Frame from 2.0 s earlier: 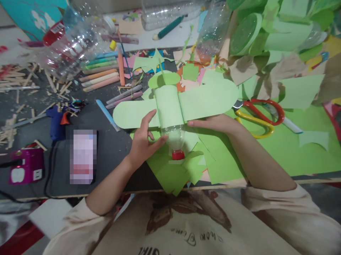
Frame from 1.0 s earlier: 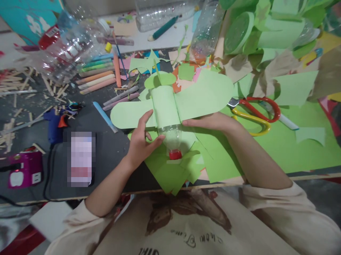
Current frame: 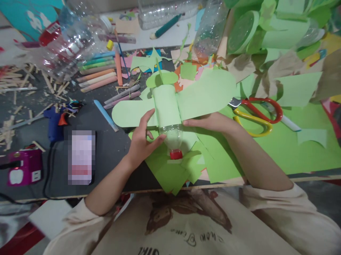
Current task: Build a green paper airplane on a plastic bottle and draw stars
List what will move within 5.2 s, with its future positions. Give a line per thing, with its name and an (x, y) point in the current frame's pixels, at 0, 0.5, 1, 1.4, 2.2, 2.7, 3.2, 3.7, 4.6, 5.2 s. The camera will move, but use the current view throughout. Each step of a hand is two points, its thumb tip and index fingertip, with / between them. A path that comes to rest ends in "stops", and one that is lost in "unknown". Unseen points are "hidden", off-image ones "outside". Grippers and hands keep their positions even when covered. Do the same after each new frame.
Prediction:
green paper and bottle airplane: (168, 110) (168, 110) (168, 110) (167, 110) (167, 111) (164, 105) (164, 99) (163, 64) stops
lime green paper strip: hidden hidden hidden hidden hidden hidden hidden hidden (163, 108) (170, 117)
left hand: (165, 137)/(156, 110) (165, 137)/(156, 110) (166, 137)/(156, 110) (166, 137)/(156, 110) (165, 136)/(157, 111) (162, 132)/(149, 106) (162, 131)/(162, 128) (146, 122)/(150, 120) (166, 129)/(161, 129) (176, 139)/(169, 126)
right hand: (178, 125)/(175, 112) (177, 125)/(174, 112) (178, 125)/(177, 115) (178, 125)/(178, 114) (177, 125)/(180, 121) (176, 119)/(180, 118) (173, 131)/(184, 138) (197, 149)/(192, 145) (193, 103)/(197, 106) (173, 125)/(178, 132)

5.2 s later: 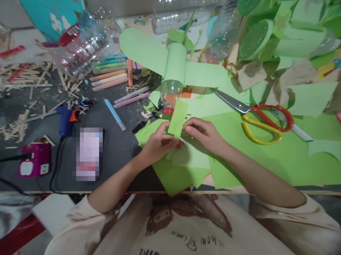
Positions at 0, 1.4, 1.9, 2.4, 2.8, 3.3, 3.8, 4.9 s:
lime green paper strip: (178, 119) (167, 120) (166, 123) (165, 123) (165, 122) (167, 123) (167, 123) (166, 127)
red and yellow scissors: (249, 113) (249, 113) (267, 148) (233, 177) (222, 167) (216, 166) (214, 165) (213, 165)
left hand: (183, 141)/(176, 127) (176, 123)/(170, 139) (170, 123)/(166, 141) (170, 127)/(167, 144) (181, 129)/(172, 147) (184, 132)/(174, 148) (183, 133)/(174, 147) (186, 134)/(176, 152)
right hand: (183, 127)/(185, 134) (256, 129)/(252, 108) (245, 155)/(247, 148) (235, 193)/(213, 175) (225, 182)/(218, 179) (217, 175)/(208, 174) (214, 177)/(205, 172) (215, 175)/(198, 166)

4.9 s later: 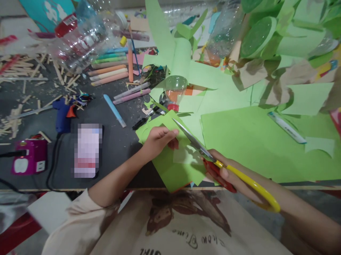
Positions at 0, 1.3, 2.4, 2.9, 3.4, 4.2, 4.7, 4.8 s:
lime green paper strip: (168, 124) (165, 123) (165, 124) (165, 124) (165, 124) (170, 126) (176, 135) (176, 135)
red and yellow scissors: (215, 161) (214, 164) (210, 164) hidden hidden (264, 118) (266, 117) (266, 117)
left hand: (188, 130)/(177, 149) (181, 124)/(172, 143) (183, 126)/(174, 148) (182, 128)/(174, 146) (185, 128)/(174, 144) (177, 130)/(170, 126) (176, 131)/(175, 135) (174, 130)/(173, 136)
right hand: (217, 172)/(198, 163) (217, 177)/(201, 170) (217, 174)/(195, 169) unknown

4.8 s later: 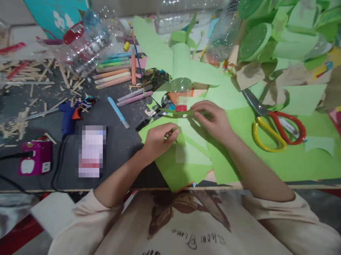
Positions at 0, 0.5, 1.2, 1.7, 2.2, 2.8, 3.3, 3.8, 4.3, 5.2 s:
green paper and bottle airplane: (181, 66) (193, 73) (188, 80) (183, 100) (182, 100) (183, 99) (191, 88) (191, 88) (189, 89) (189, 91)
lime green paper strip: (178, 135) (173, 132) (170, 130) hidden hidden hidden hidden (174, 135) (169, 132) (185, 130)
left hand: (176, 130)/(175, 136) (169, 123)/(170, 128) (141, 104)/(141, 101) (162, 116)/(166, 109) (163, 116)/(168, 111) (163, 116)/(166, 111) (163, 121)/(166, 121) (175, 137)/(175, 127) (165, 120)/(162, 121) (176, 126)/(174, 126)
right hand: (195, 112)/(193, 115) (212, 99)/(219, 80) (215, 99)/(214, 83) (216, 102)/(212, 94) (194, 114)/(184, 103) (194, 112)/(191, 112) (205, 104)/(201, 92) (202, 107)/(204, 87) (201, 107)/(201, 89) (180, 134)/(177, 127)

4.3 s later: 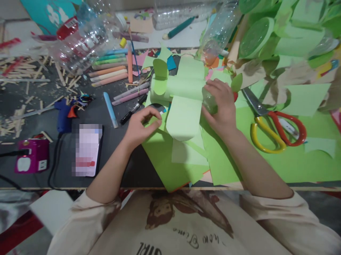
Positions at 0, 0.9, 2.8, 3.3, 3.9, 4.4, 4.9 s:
green paper and bottle airplane: (186, 89) (185, 91) (177, 93) stops
lime green paper strip: (165, 132) (181, 130) (206, 86) stops
blue hot glue gun: (64, 112) (64, 112) hidden (141, 92) (146, 92) (133, 93) (120, 94)
left hand: (161, 120)/(159, 120) (172, 126)/(171, 126) unknown
right hand: (199, 106)/(199, 88) (176, 134)/(174, 128) (198, 106)/(195, 91) stops

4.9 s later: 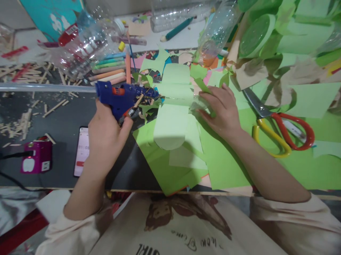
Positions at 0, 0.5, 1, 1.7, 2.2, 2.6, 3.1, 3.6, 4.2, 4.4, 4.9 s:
lime green paper strip: (204, 87) (204, 87) (207, 83) (210, 85) (211, 82) (176, 95) (174, 102) stops
blue hot glue gun: (117, 98) (111, 102) (93, 108) (65, 118) stops
left hand: (125, 120)/(111, 101) (124, 121)/(99, 103) unknown
right hand: (197, 108)/(193, 94) (197, 108)/(193, 94) (199, 108)/(198, 91) (200, 111)/(199, 94) (213, 90)/(213, 76) (181, 90)/(187, 99) (178, 96)/(182, 102) (187, 96)/(197, 101) stops

